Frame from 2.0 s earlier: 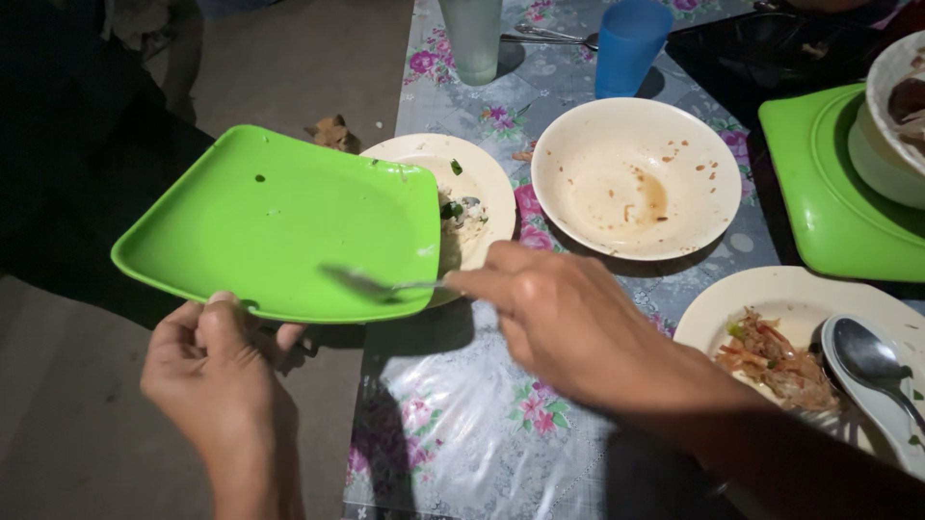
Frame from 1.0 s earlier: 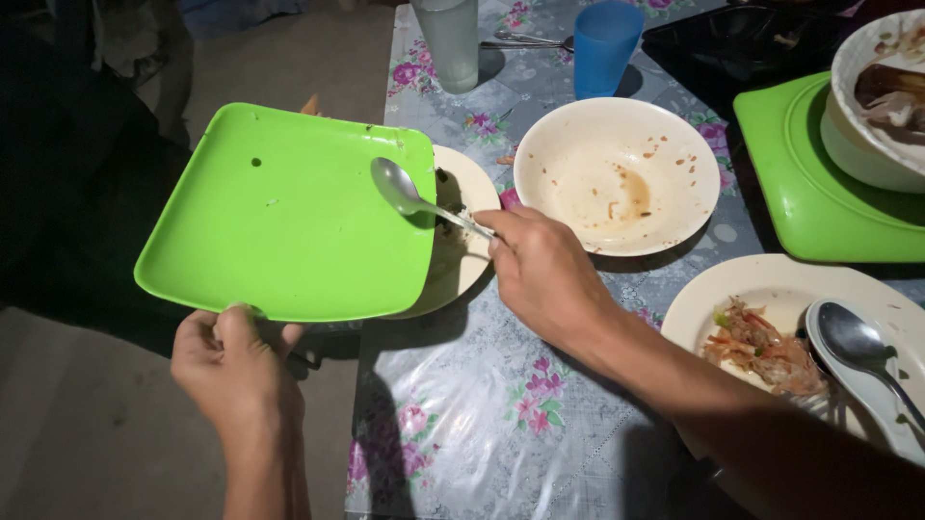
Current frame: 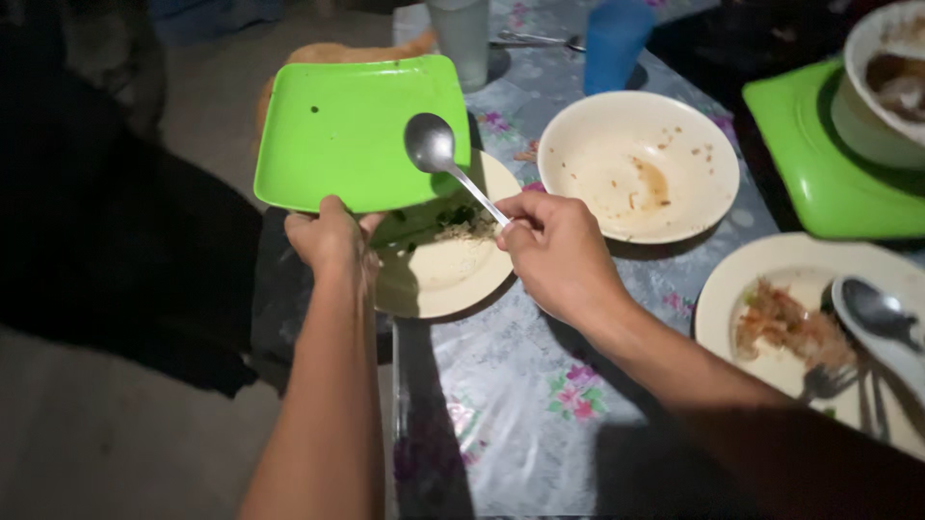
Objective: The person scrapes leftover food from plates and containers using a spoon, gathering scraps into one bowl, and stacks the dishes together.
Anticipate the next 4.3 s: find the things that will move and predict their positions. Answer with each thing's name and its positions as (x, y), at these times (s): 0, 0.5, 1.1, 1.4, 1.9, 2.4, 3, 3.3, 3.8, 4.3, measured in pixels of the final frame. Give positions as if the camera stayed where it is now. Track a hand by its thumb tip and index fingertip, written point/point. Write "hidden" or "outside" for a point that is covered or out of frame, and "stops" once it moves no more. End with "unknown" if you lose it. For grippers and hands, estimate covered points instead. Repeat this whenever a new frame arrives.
green square plate: (361, 134) (300, 138) (297, 118) (345, 157) (328, 189) (368, 112) (274, 145) (268, 149) (268, 139) (279, 160)
metal spoon: (454, 169) (458, 141) (459, 157) (449, 168) (448, 215) (453, 193) (500, 191) (489, 214) (485, 229) (507, 244)
cream plate with rice scraps: (441, 243) (441, 243) (441, 243) (441, 243) (441, 243) (441, 243) (441, 243) (441, 243) (419, 228) (445, 246)
left hand: (334, 191)/(316, 182) (293, 172)/(273, 171) (306, 189)/(285, 183) (329, 226)/(302, 210) (294, 265)/(269, 249) (348, 190)/(311, 176) (274, 177)/(248, 182) (273, 201)/(249, 196) (272, 208)/(222, 200) (276, 228)/(233, 213)
right hand: (511, 227)/(492, 216) (502, 200)/(488, 187) (513, 202)/(497, 194) (514, 206)/(495, 191) (517, 243)/(490, 228) (530, 224)/(507, 206) (556, 224)/(539, 211) (537, 249)/(522, 241) (513, 265)/(500, 260) (541, 279)/(527, 274)

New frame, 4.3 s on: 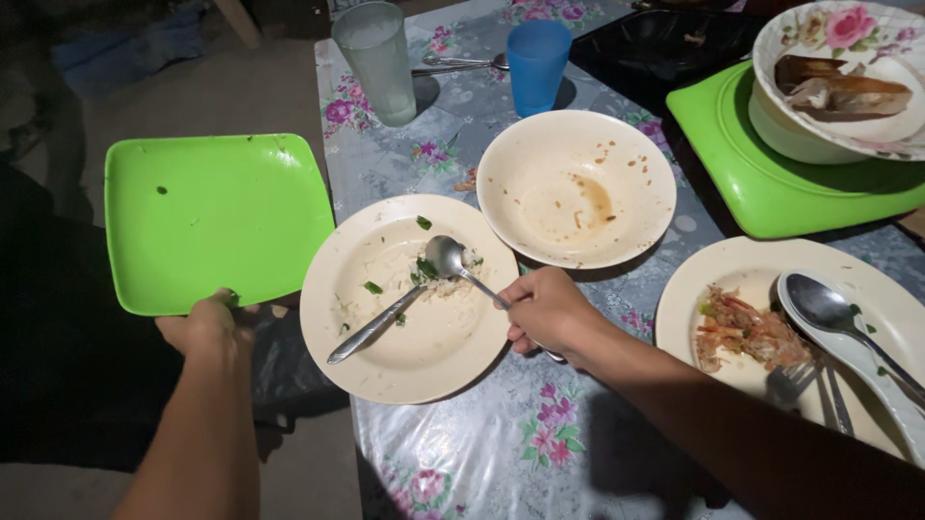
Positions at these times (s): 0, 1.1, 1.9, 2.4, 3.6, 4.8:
green square plate: (214, 221) (191, 214) (228, 191) (281, 141) (293, 115) (297, 129)
metal spoon: (474, 279) (471, 321) (480, 311) (467, 332) (457, 319) (462, 324)
cream plate with rice scraps: (409, 298) (408, 342) (407, 328) (390, 350) (377, 336) (381, 329)
left hand: (221, 296)/(168, 287) (198, 296)/(150, 287) (229, 273)/(196, 255) (281, 216)/(254, 188) (288, 167)/(297, 165) (287, 183)/(304, 178)
right hand: (513, 312)/(499, 307) (522, 359)/(504, 355) (529, 363)/(514, 351) (517, 388)/(500, 365) (505, 374)/(490, 355) (509, 388)/(493, 368)

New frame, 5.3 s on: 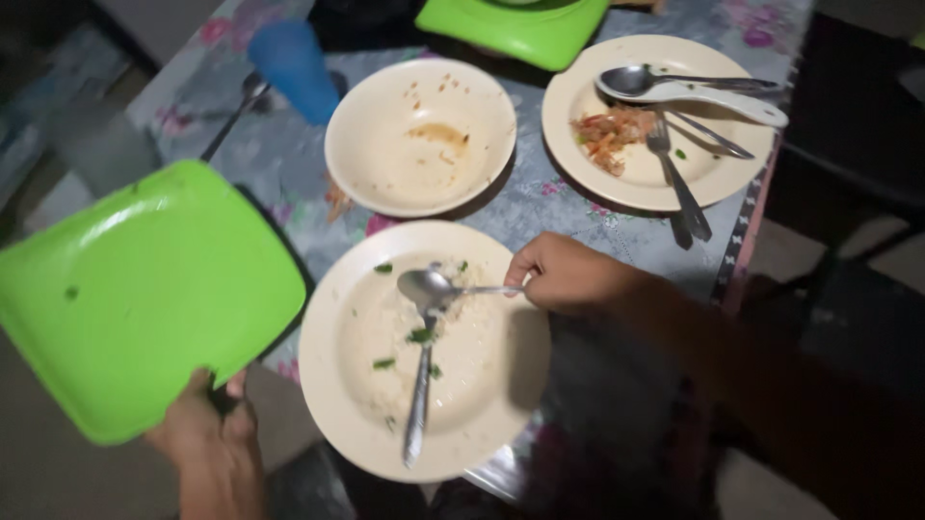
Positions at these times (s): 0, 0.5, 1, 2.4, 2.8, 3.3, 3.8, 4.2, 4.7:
green square plate: (147, 299) (219, 351) (259, 352) (314, 303) (331, 311) (390, 327) (508, 301) stops
metal spoon: (458, 290) (510, 303) (530, 288) (553, 256) (575, 237) (589, 211) (594, 189) (575, 171) (568, 138)
cream plate with rice scraps: (423, 350) (470, 353) (500, 340) (527, 325) (539, 312) (566, 286) (579, 265) (557, 245) (553, 204)
left hand: (197, 365)/(177, 354) (278, 405)/(243, 402) (315, 407)/(284, 406) (324, 379)/(309, 373) (360, 389)/(347, 382) (461, 414)/(475, 424) (540, 411)/(553, 392) (505, 366)/(489, 340) (487, 310)/(481, 287)
right hand: (538, 288)/(516, 295) (590, 295)/(559, 303) (599, 270)/(573, 283) (595, 244)/(574, 235) (612, 225)/(593, 218) (627, 192)/(605, 188) (627, 169)/(604, 168) (608, 151)/(587, 152) (612, 119)/(594, 128)

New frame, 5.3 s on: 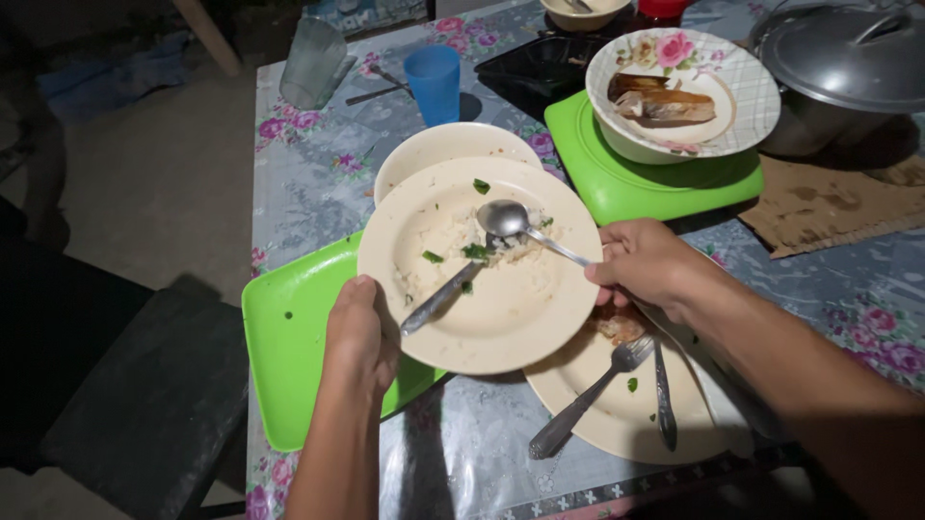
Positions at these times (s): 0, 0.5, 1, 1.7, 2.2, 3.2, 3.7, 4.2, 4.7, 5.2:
metal spoon: (541, 238) (546, 205) (531, 191) (522, 202) (459, 213) (482, 183) (455, 226) (451, 180) (507, 157) (527, 206)
cream plate with rice scraps: (480, 264) (480, 219) (470, 203) (467, 209) (476, 213) (456, 211) (441, 208) (431, 218) (352, 220) (319, 210)
metal spoon with patterned handle: (452, 286) (452, 286) (452, 286) (452, 286) (452, 286) (474, 209) (452, 248) (446, 199) (498, 184) (517, 211)
left hand: (361, 280)/(383, 268) (385, 224)/(389, 208) (388, 209)/(381, 204) (416, 260)/(406, 261) (443, 274)/(420, 271) (425, 276)/(403, 272) (403, 274)/(382, 271) (391, 286)/(371, 281) (318, 298)/(300, 294) (293, 281)/(273, 276)
right hand: (587, 270)/(580, 262) (576, 236)/(575, 232) (567, 219)/(580, 201) (553, 246)/(563, 250) (468, 257)/(508, 254) (539, 244)/(534, 248) (523, 266)/(527, 273) (507, 225)/(508, 227) (552, 219)/(553, 226) (561, 231)/(574, 244)

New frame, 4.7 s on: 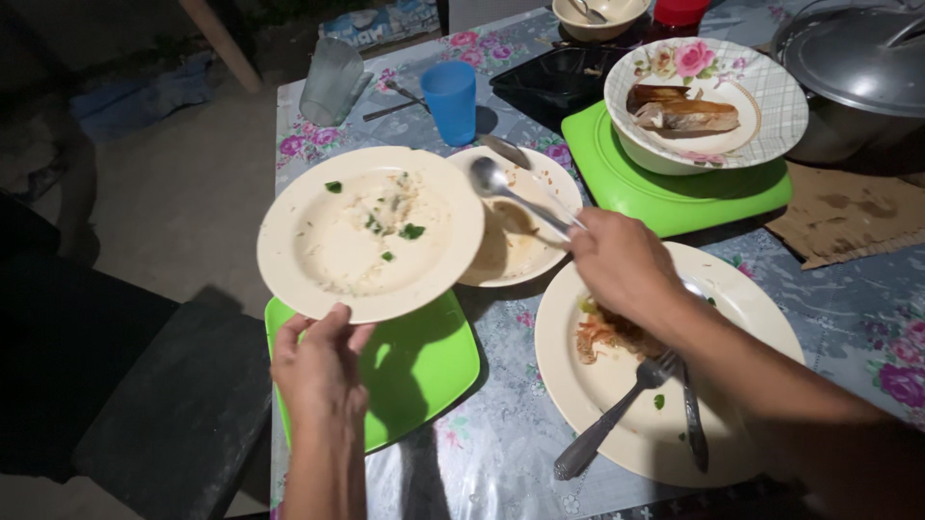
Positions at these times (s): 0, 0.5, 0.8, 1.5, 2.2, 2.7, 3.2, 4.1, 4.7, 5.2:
metal spoon: (528, 170) (546, 218) (530, 211) (544, 204) (517, 263) (494, 296) (494, 307) (569, 339) stops
cream plate with rice scraps: (371, 233) (340, 223) (336, 218) (334, 201) (362, 194) stops
metal spoon with patterned handle: (517, 196) (534, 222) (516, 215) (527, 216) (495, 275) (479, 308) (481, 320) (530, 337) stops
cream bowl with sauce stain: (513, 217) (513, 217) (501, 216) (504, 226) (462, 301) (451, 340) (453, 340) (470, 333) stops
white rice paddle with metal cutlery: (697, 303) (697, 303) (697, 303) (697, 303) (697, 303) (697, 303) (697, 303) (823, 330) (895, 358) (880, 354)
metal fork: (614, 415) (614, 415) (614, 415) (614, 415) (614, 415) (614, 415) (614, 415) (614, 415) (614, 415) (756, 423)
left hand: (338, 311)/(321, 307) (314, 294)/(295, 290) (309, 291)/(290, 288) (306, 267)/(288, 263) (274, 298)/(257, 298) (317, 289)/(323, 298) (369, 267)/(359, 248) (606, 364)/(581, 346) (641, 336)/(604, 328) (692, 426)/(672, 398)
right hand: (574, 232)/(574, 239) (582, 243)/(596, 256) (566, 243)/(594, 239) (585, 242)/(606, 238) (563, 299)/(567, 296) (540, 332)/(550, 333) (551, 326)/(561, 296) (733, 394)/(738, 351) (756, 383)/(759, 357) (742, 380)/(753, 368)

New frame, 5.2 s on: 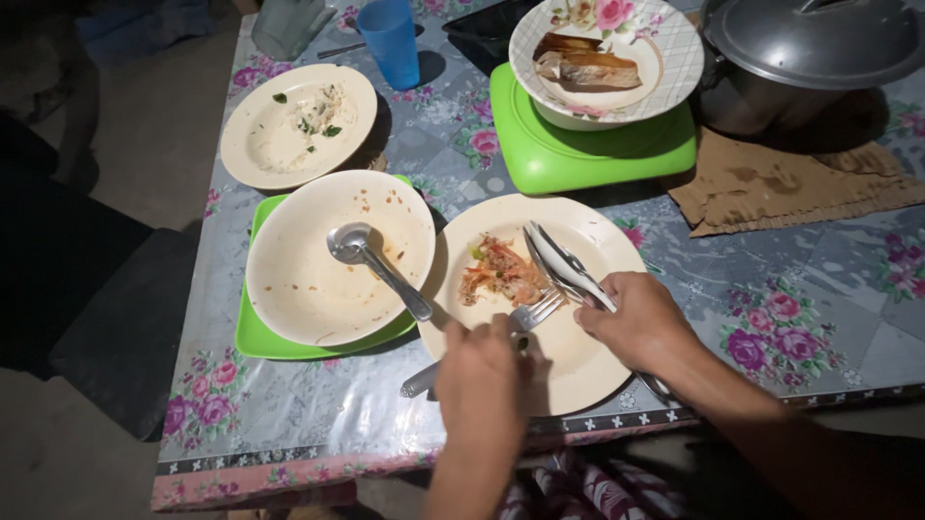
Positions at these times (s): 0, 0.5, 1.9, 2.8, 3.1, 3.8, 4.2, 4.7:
metal spoon: (380, 269) (380, 269) (378, 217) (558, 255) (581, 267) (576, 206) (448, 164) (367, 141)
metal spoon with patterned handle: (376, 267) (376, 267) (373, 225) (554, 259) (573, 270) (567, 208) (452, 168) (378, 146)
cream plate with shrimp shells: (532, 303) (532, 303) (532, 303) (532, 303) (534, 302) (554, 319) (398, 296) (352, 281)
white rice paddle with metal cutlery: (571, 272) (567, 280) (529, 198) (555, 212) (575, 220) (577, 156) (408, 115) (309, 96)
metal fork: (499, 335) (509, 328) (538, 240) (560, 255) (572, 254) (570, 188) (458, 147) (394, 137)
left hand: (511, 351)/(497, 325) (483, 351)/(483, 327) (406, 263)/(389, 255) (495, 314)/(484, 316) (466, 349)/(421, 331) (452, 365)/(436, 339) (301, 354)/(290, 340) (241, 313)/(236, 308)
right hand: (578, 318)/(599, 310) (564, 330)/(584, 325) (526, 269)/(542, 281) (557, 284)/(550, 274) (585, 278)/(577, 254) (600, 225)/(583, 205) (476, 175)/(458, 161) (395, 156)/(387, 148)

